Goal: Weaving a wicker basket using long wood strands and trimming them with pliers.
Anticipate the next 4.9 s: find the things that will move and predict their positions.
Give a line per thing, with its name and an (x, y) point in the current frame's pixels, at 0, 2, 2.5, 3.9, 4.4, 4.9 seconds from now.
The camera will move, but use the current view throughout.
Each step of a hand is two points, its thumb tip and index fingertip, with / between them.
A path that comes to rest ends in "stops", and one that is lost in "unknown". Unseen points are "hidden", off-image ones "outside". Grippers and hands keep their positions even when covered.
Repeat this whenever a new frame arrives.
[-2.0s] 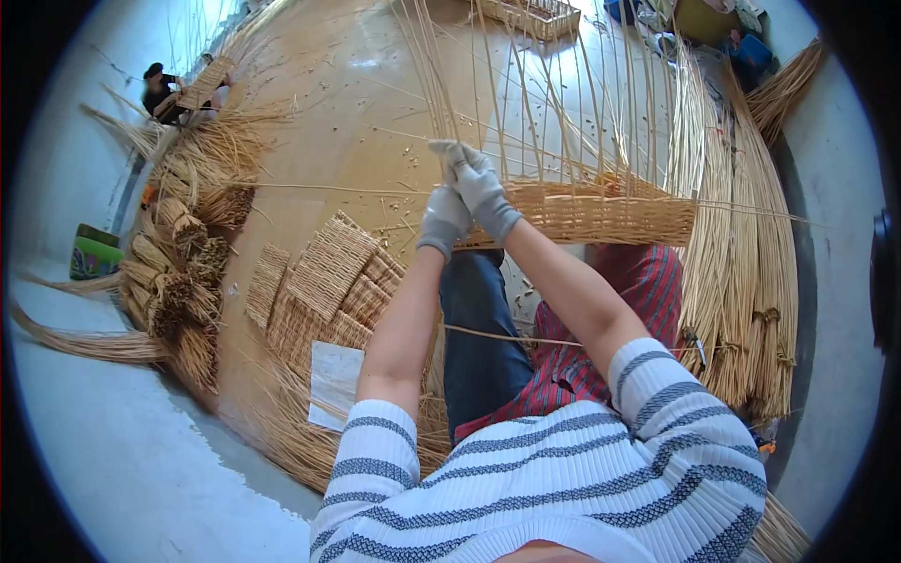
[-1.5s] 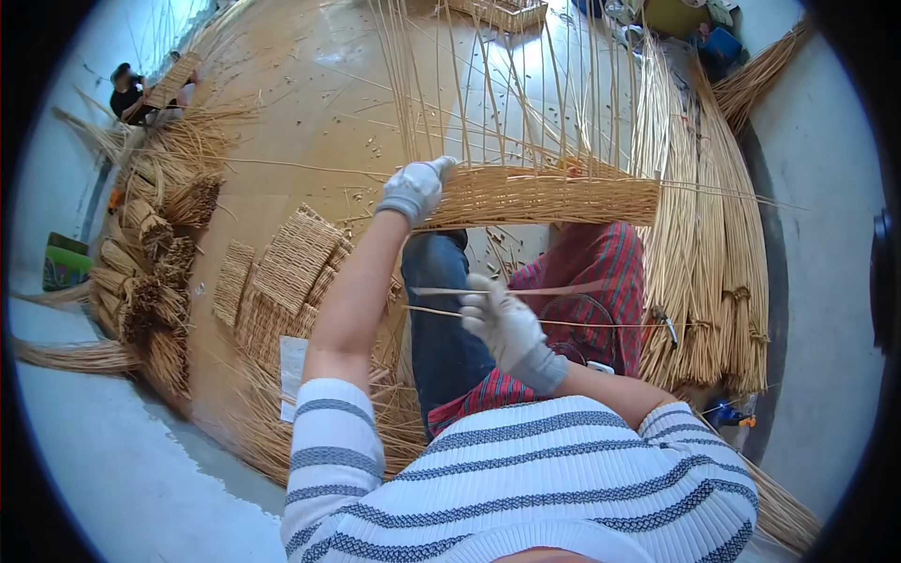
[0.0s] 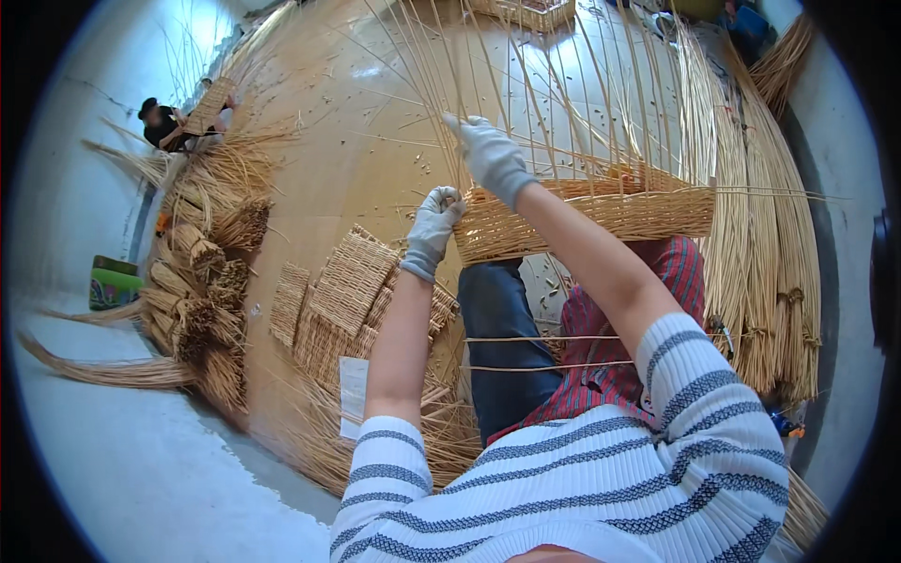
rectangular wicker basket: (584, 214) (557, 214) (556, 218) stops
left hand: (456, 208)/(450, 203) (546, 254)/(546, 245) (456, 236)/(435, 215) (445, 209)/(442, 197) (474, 207)/(468, 190) (469, 206)/(473, 203)
right hand: (456, 140)/(455, 130) (520, 188)/(513, 185) (442, 210)/(425, 188) (520, 190)/(517, 187) (514, 192)/(520, 181) (484, 228)/(472, 221)

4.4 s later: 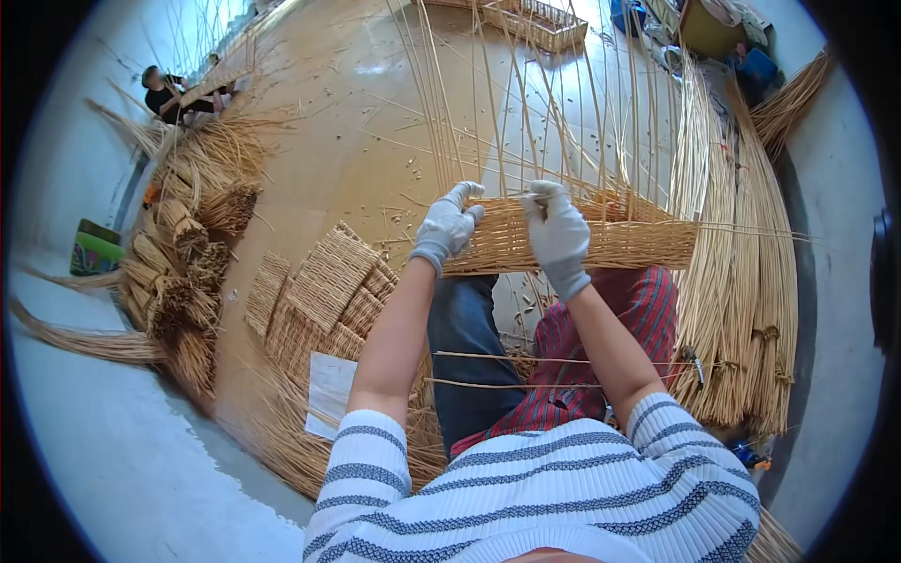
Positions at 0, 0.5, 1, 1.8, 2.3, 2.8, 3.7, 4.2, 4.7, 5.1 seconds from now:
red-handled pliers: (691, 366) (691, 366) (691, 366) (686, 364) (687, 344) (687, 295) (552, 267) (680, 337) (753, 373) (674, 386)
thin wicker strand: (528, 387) (528, 387) (528, 387) (528, 387) (528, 387) (528, 387) (528, 387) (528, 387) (528, 387) (544, 349)
thin wicker strand: (535, 359) (535, 359) (535, 359) (535, 359) (535, 359) (535, 359) (535, 359) (535, 359) (535, 359) (548, 341)
left hand: (482, 211)/(479, 193) (477, 210)/(481, 207) (444, 197)/(448, 194) (451, 206)/(452, 205) (453, 204)/(458, 205) (477, 202)/(475, 202) (487, 202)/(483, 197) (479, 216)/(480, 205) (510, 249)/(500, 202) (516, 382)/(534, 370)
right hand: (526, 204)/(533, 194) (488, 234)/(478, 225) (663, 408)/(649, 414) (667, 374)/(694, 364) (676, 391)/(676, 394) (685, 313)/(668, 300) (542, 278)/(551, 284) (672, 336)/(656, 330) (754, 366)/(744, 350) (661, 380)/(668, 382)

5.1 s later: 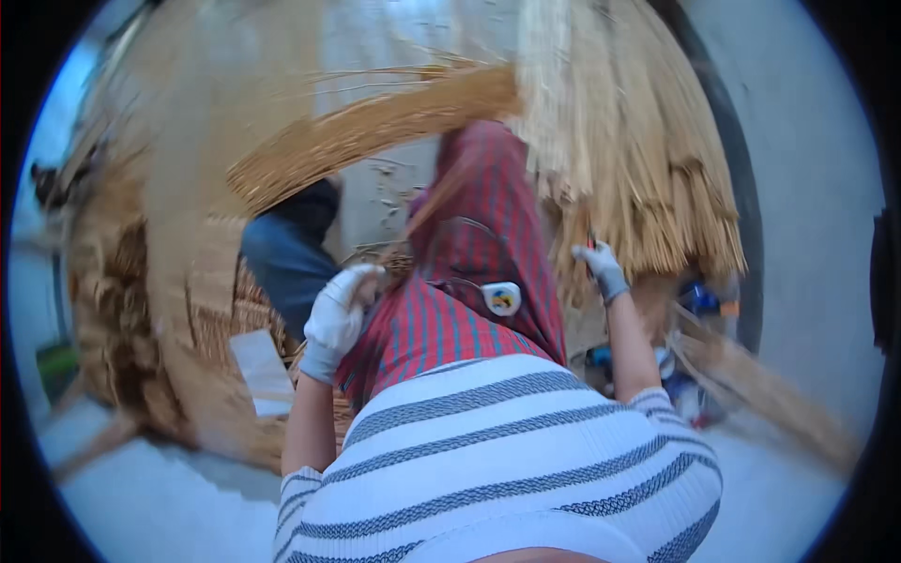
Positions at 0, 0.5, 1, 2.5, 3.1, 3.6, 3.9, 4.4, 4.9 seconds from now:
rectangular wicker basket: (373, 127) (373, 127) (373, 127) (379, 128) (384, 123) (358, 130) (339, 92) (350, 144) (401, 133)
red-handled pliers: (591, 246) (585, 185) stops
white tape measure: (501, 298) (501, 298) (505, 296) (541, 55) (541, 101) (526, 224) (511, 310) stops
left hand: (360, 290)/(372, 271) (287, 409)/(281, 405) (268, 308)/(248, 305) (219, 174)/(224, 178) (224, 162)/(201, 161) (498, 98)/(476, 66) (334, 33)/(321, 41) (191, 185)/(199, 182) (283, 120)/(269, 122)
right hand: (573, 242)/(584, 243) (579, 167)/(587, 147) (489, 308)/(483, 284) (522, 54)/(532, 53) (526, 102)/(539, 106) (496, 308)/(489, 269) (543, 252)/(543, 235) (450, 19)/outside (499, 101)/(537, 71)

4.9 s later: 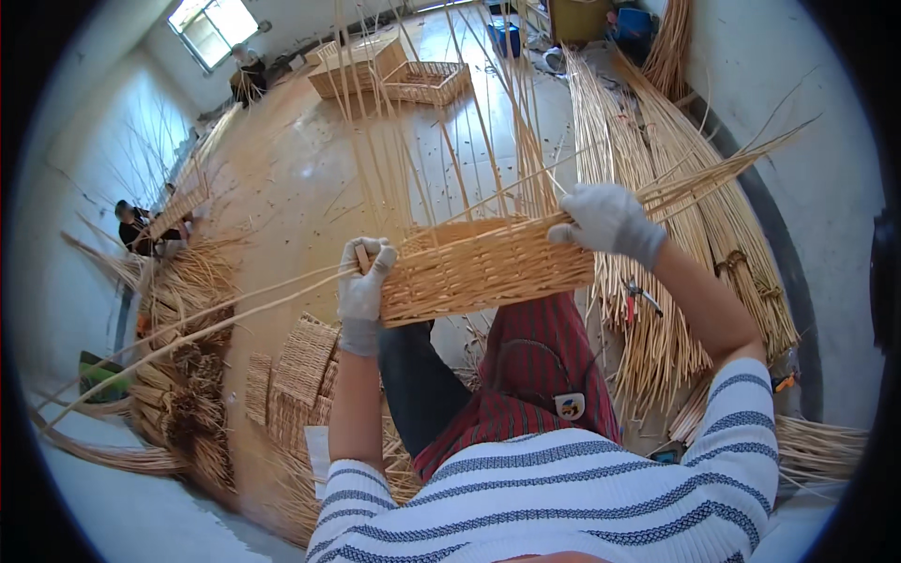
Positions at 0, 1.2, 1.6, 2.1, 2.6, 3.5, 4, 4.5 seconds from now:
rectangular wicker basket: (481, 267) (484, 272) (491, 249) (516, 248) (478, 259) (463, 286) stops
left hand: (392, 250)/(380, 250) (405, 270)/(390, 265) (424, 235)/(411, 234) (442, 236)/(432, 243) (401, 253)/(396, 257) (401, 316)/(392, 308) (408, 345)/(397, 330) (384, 335)/(381, 329)
right hand: (552, 239)/(578, 209) (547, 230)/(571, 206) (547, 214)/(576, 195) (556, 215)/(579, 193) (517, 221)/(546, 201) (502, 256)/(526, 232) (576, 418)/(575, 398) (396, 386)/(367, 364)

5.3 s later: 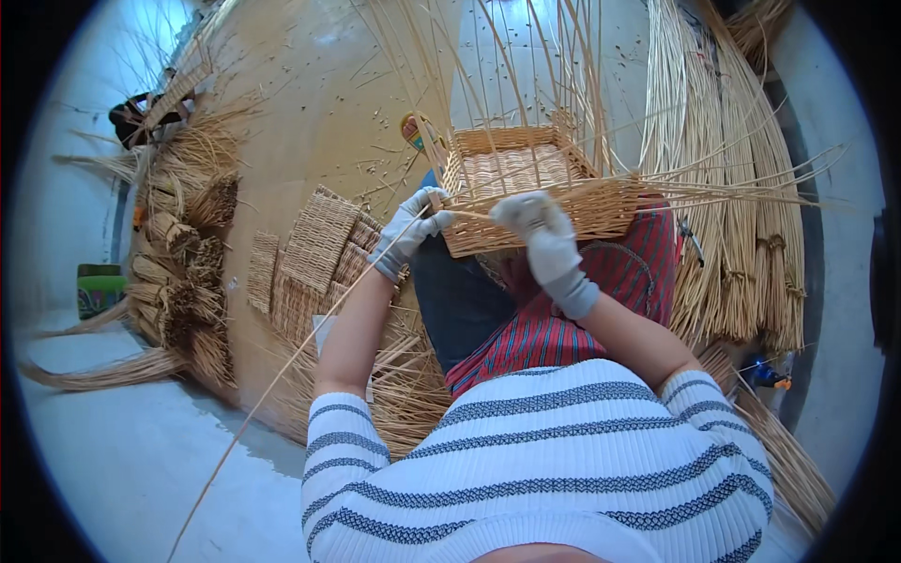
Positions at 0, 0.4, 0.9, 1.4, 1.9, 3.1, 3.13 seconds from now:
left hand: (452, 215)/(449, 203) (452, 204)/(447, 201) (453, 201)/(447, 195) (506, 177)/(498, 182) (506, 164)/(507, 176) (556, 212)/(570, 175) (556, 210)/(568, 177)
right hand: (519, 216)/(508, 206) (456, 128)/(436, 103) (565, 192)/(563, 177) (535, 261)/(534, 253) (554, 174)/(566, 174) (650, 157)/(651, 131) (663, 178)/(663, 156)

